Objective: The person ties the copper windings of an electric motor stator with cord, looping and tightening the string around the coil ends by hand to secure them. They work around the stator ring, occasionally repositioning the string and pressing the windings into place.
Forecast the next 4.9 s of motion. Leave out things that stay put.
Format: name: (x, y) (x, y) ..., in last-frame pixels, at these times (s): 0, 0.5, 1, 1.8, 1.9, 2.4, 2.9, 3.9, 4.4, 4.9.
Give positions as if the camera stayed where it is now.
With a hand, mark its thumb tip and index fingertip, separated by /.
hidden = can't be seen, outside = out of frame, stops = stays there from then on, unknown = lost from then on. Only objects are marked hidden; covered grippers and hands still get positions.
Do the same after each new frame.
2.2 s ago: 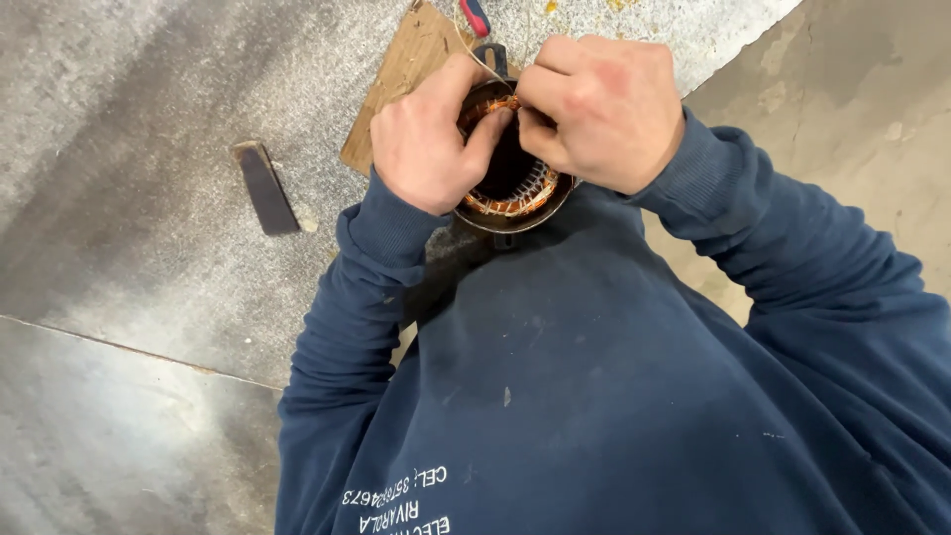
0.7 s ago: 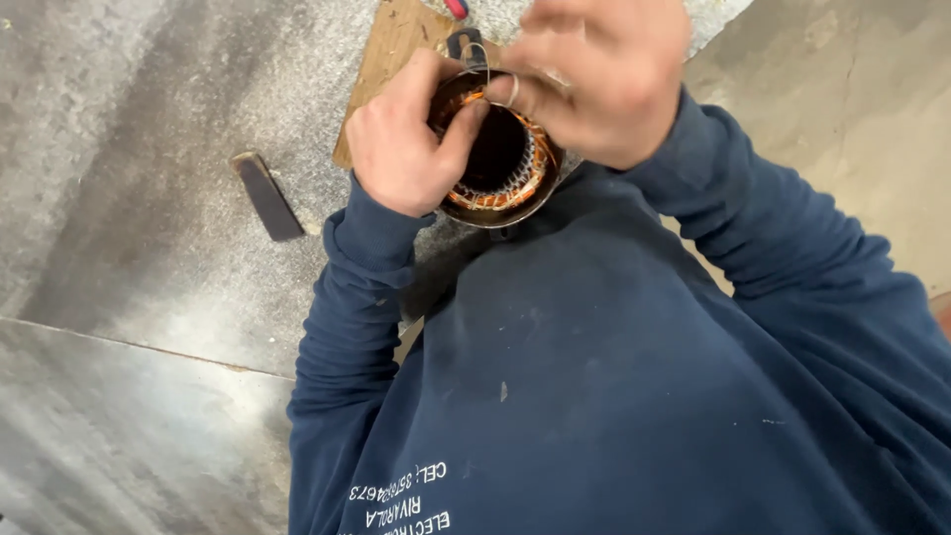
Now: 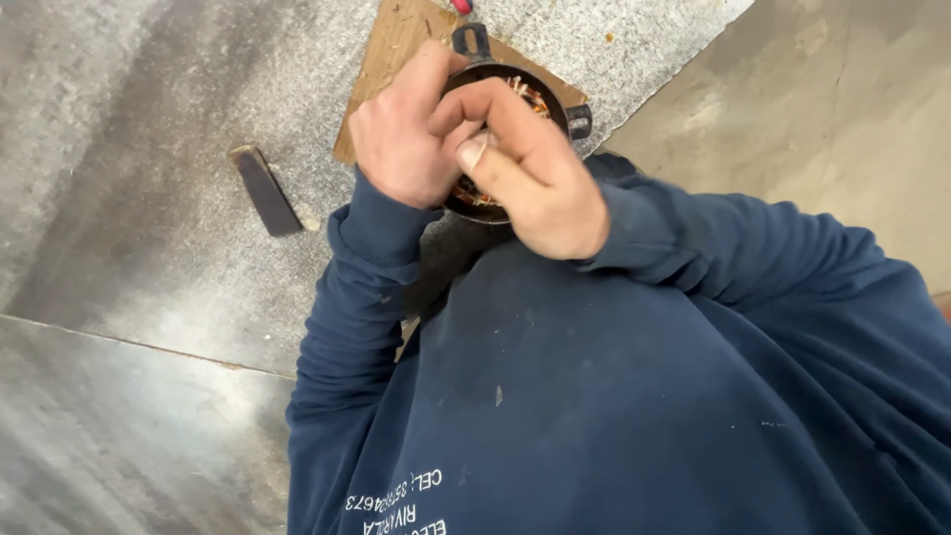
electric motor stator with copper windings: (502, 141) (492, 133) (500, 125) (489, 110) (480, 107) (493, 106) (493, 111) (473, 123) (439, 128) (437, 117)
dark flat wedge tool: (266, 190) (266, 190) (266, 190) (266, 190) (266, 190) (266, 190) (266, 190) (254, 189) (182, 189) (253, 162)
white lacing cord: (514, 89) (501, 80) (489, 72) (482, 75) (463, 76) (457, 122) (462, 135) (464, 117) (453, 105) (463, 99)
left hand: (481, 101)/(458, 68) (480, 66)/(447, 17) (493, 130)/(494, 108) (452, 136)/(442, 157) (443, 144)/(440, 166) (471, 168)/(462, 193) (482, 178)/(471, 196) (303, 212)/(229, 187) (247, 202)/(230, 185) (318, 205)/(266, 161)
right hand: (479, 143)/(452, 127) (508, 41)/(491, 61) (514, 80)/(478, 8) (503, 176)/(510, 165) (498, 164)/(492, 147) (468, 191)/(478, 172) (479, 199)/(512, 189) (490, 173)/(518, 164) (477, 179)/(505, 170) (473, 183)/(502, 172)

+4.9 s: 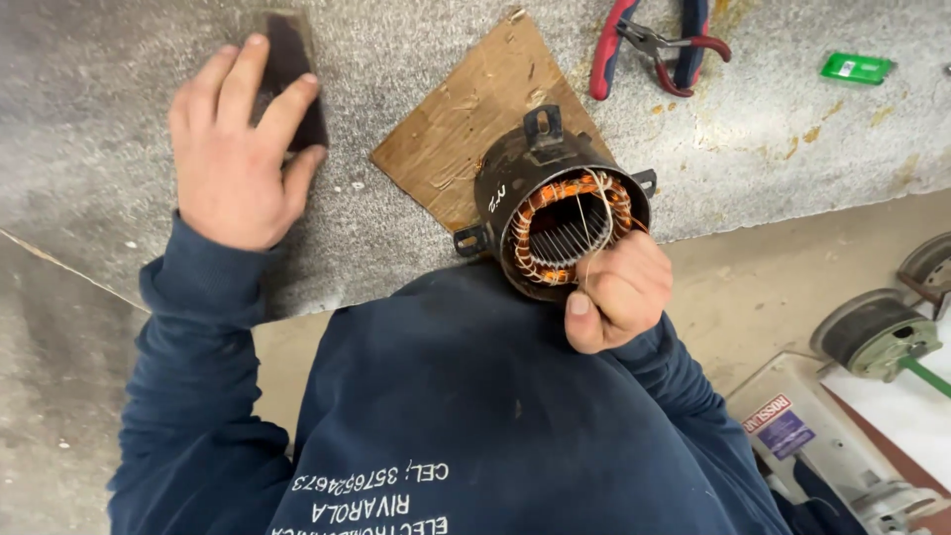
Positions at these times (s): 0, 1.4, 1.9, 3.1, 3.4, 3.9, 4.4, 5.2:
electric motor stator with copper windings: (562, 211) (583, 199) (574, 199) (571, 187) (562, 186) (583, 176) (588, 177) (572, 190)
dark flat wedge tool: (293, 74) hidden hidden (561, 74) outside (292, 15) stops
white lacing cord: (597, 220) (578, 206) (582, 207) (597, 199) (583, 198) (601, 200) (594, 202) (609, 124)
copper wire needle: (636, 223) (636, 223) (636, 223) (636, 223) (636, 223) (636, 223) (636, 223) (602, 192)
left hand: (320, 160)/(306, 82) (574, 210)/(583, 171) (618, 171)/(584, 132) (531, 96)/(544, 78) outside (569, 220)/(594, 195) (557, 226)/(577, 213) (588, 181)/(589, 171)
right hand: (571, 289)/(586, 288) (561, 269)/(585, 272) (563, 265)/(585, 269) (563, 253)/(582, 258) (563, 254)/(581, 259) (579, 254)/(590, 255) (574, 267)/(586, 267) (619, 224)/(629, 222)

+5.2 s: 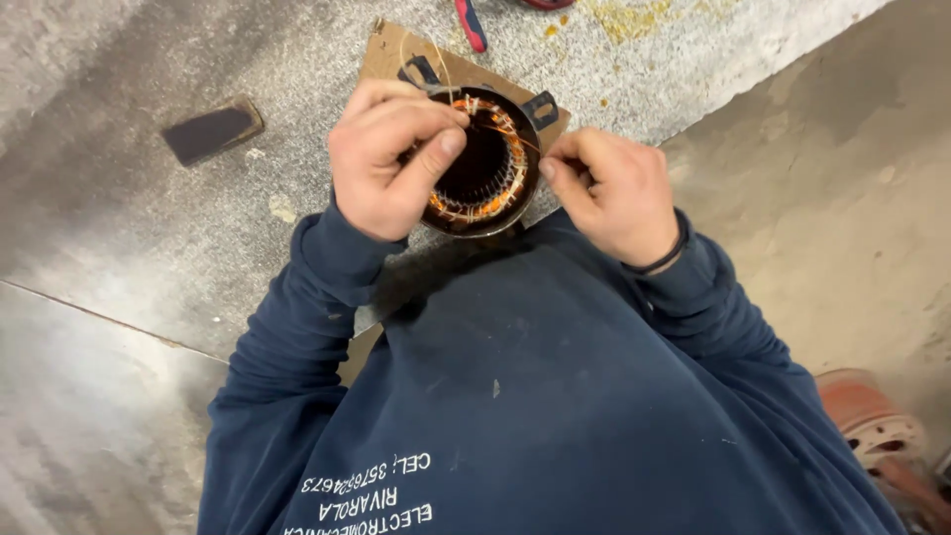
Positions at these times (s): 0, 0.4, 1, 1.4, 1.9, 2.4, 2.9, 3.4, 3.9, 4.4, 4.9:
electric motor stator with copper windings: (473, 160) (473, 160) (473, 160) (473, 160) (473, 160) (499, 141) (495, 143) (506, 141) (500, 152) stops
white lacing cord: (443, 74) (490, 184) (504, 219) (518, 243) (489, 138) (465, 173) (507, 230) (499, 229) (474, 221) (471, 219) (467, 190)
copper wire needle: (520, 141) (549, 298) (547, 363) (554, 392) (547, 93) (482, 125) (426, 153) (426, 153) hidden hidden hidden
left hand: (457, 135)/(456, 126) (452, 100)/(442, 101) (462, 92)/(465, 82) (467, 111)/(481, 98) (493, 229)/(460, 227) (486, 222)/(455, 228) (529, 304)/(471, 281) (547, 303)/(480, 283) (495, 282)/(452, 266) (484, 264)/(450, 254) (475, 225)/(455, 228)
right hand: (550, 163)/(562, 156) (582, 341)/(592, 333) (599, 425)/(615, 401) (626, 476)/(640, 440) (589, 143)/(594, 150) (474, 204)/(470, 157) (513, 231)/(518, 212) (503, 223)/(490, 194) (495, 222)/(522, 217) (496, 215)/(532, 211) (492, 191)/(512, 196)

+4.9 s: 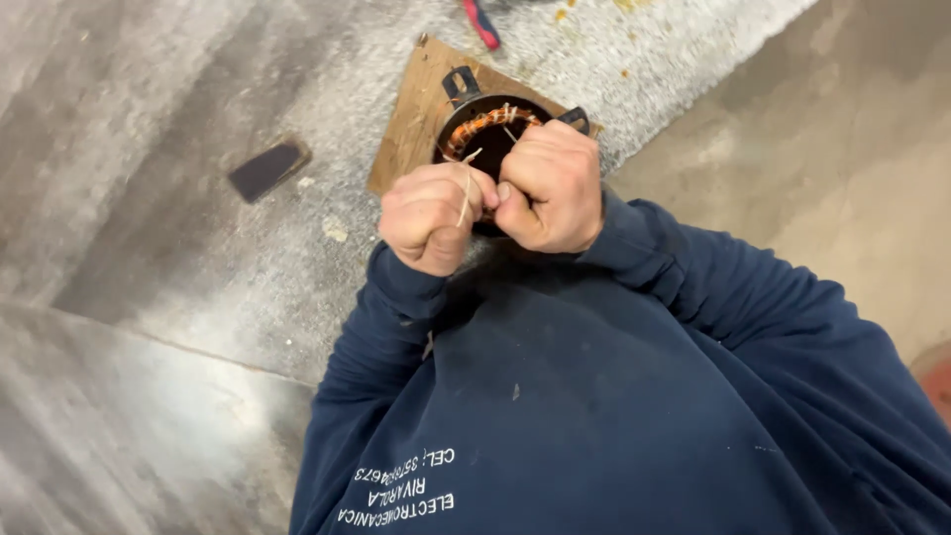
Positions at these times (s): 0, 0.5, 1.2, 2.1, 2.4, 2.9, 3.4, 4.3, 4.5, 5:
electric motor stator with copper windings: (493, 149) (498, 168) (406, 238) (379, 275) (366, 277) (358, 274) (399, 254) (462, 235) (458, 235) (465, 229)
white lacing cord: (465, 193) (515, 239) (511, 307) (429, 238) (451, 214) (411, 225) (451, 204) (484, 215) (470, 210) (480, 224)
copper wire needle: hidden hidden hidden hidden hidden (520, 249) (540, 215) (552, 189) (534, 198) (488, 221)
left hand: (462, 231)/(456, 233) (535, 301)/(481, 285) (503, 321)/(453, 332) (393, 272)/(388, 260) (378, 276)/(368, 263) (368, 273)/(362, 264) (411, 262)/(408, 256) (444, 258)/(449, 249) stops
right hand: (496, 190)/(518, 192) (508, 227)/(500, 196) (546, 303)/(541, 285) (545, 211)/(551, 188) (539, 138)/(546, 133) (544, 208)/(563, 198) (555, 176)/(567, 191) (599, 168)/(583, 187) (520, 232)/(537, 231) (466, 266)/(488, 254)

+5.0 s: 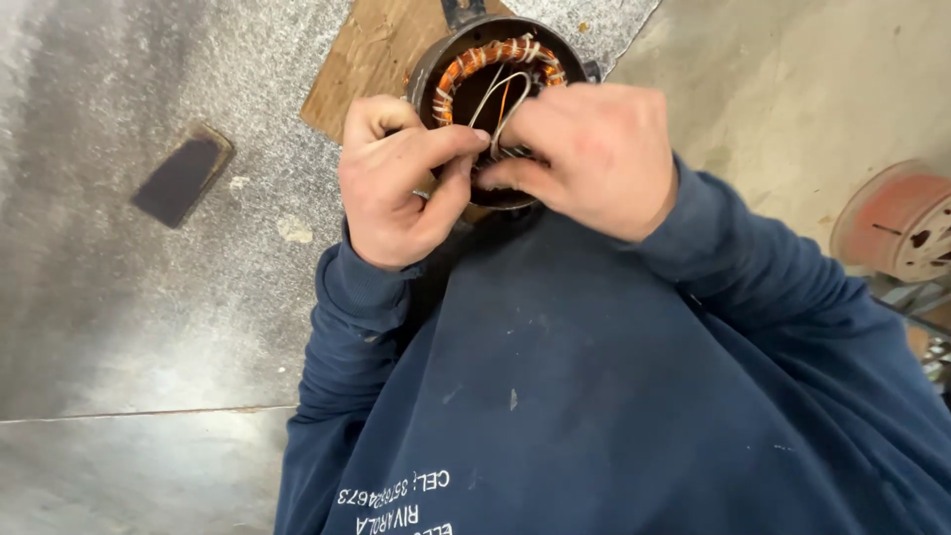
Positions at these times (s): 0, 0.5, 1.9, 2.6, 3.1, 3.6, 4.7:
electric motor stator with copper windings: (493, 104) (505, 117) (512, 129) (504, 128) (510, 132) (512, 130) (504, 130)
left hand: (462, 155)/(472, 140) (461, 153)/(477, 138) (459, 158)/(490, 115) (473, 170)/(505, 152) (460, 166)/(484, 116) (459, 165)/(479, 120) (459, 163)/(483, 130)
right hand: (489, 165)/(520, 143) (559, 48)/(540, 17) (559, 58)/(532, 44) (549, 53)/(551, 34) unknown

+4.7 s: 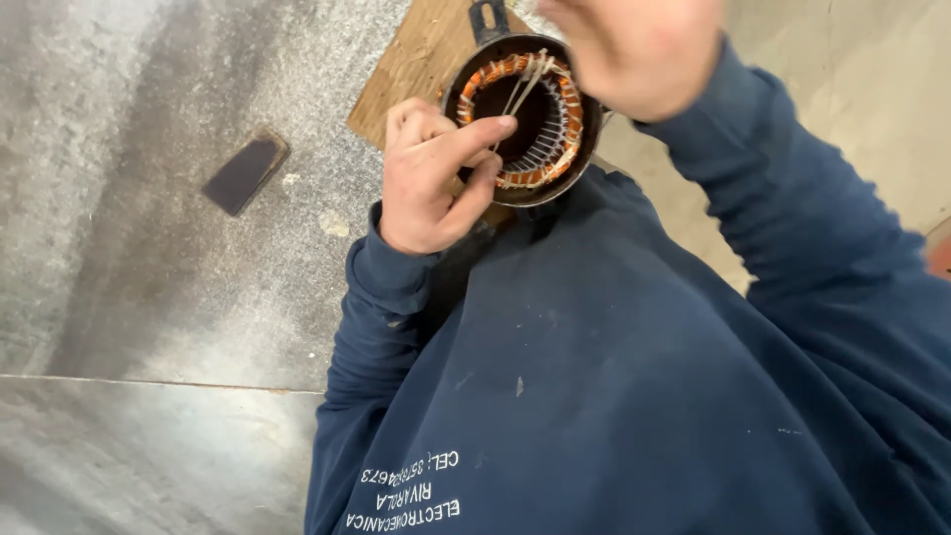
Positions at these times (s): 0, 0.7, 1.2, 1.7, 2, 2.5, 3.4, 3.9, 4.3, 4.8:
electric motor stator with copper windings: (520, 119) (529, 122) (528, 127) (532, 124) (535, 127) (538, 130) (522, 134) (511, 122) (513, 121) (500, 132)
white lacing cord: (520, 89) (522, 101) (520, 105) (522, 103) (516, 120) (518, 131) (490, 159) (497, 143) (507, 112) (510, 80)
copper wire needle: hidden (581, 60) (547, 113) hidden hidden hidden (494, 58) (518, 48) (522, 75) (526, 108)
left hand: (486, 158)/(504, 123) (486, 170)/(500, 130) (484, 171)/(503, 137) (495, 165)/(505, 150) (497, 167)/(497, 164) (498, 175)/(502, 171) (491, 170)/(482, 170) (479, 160)/(465, 162) (475, 159)/(467, 159) (473, 81)/(462, 74)

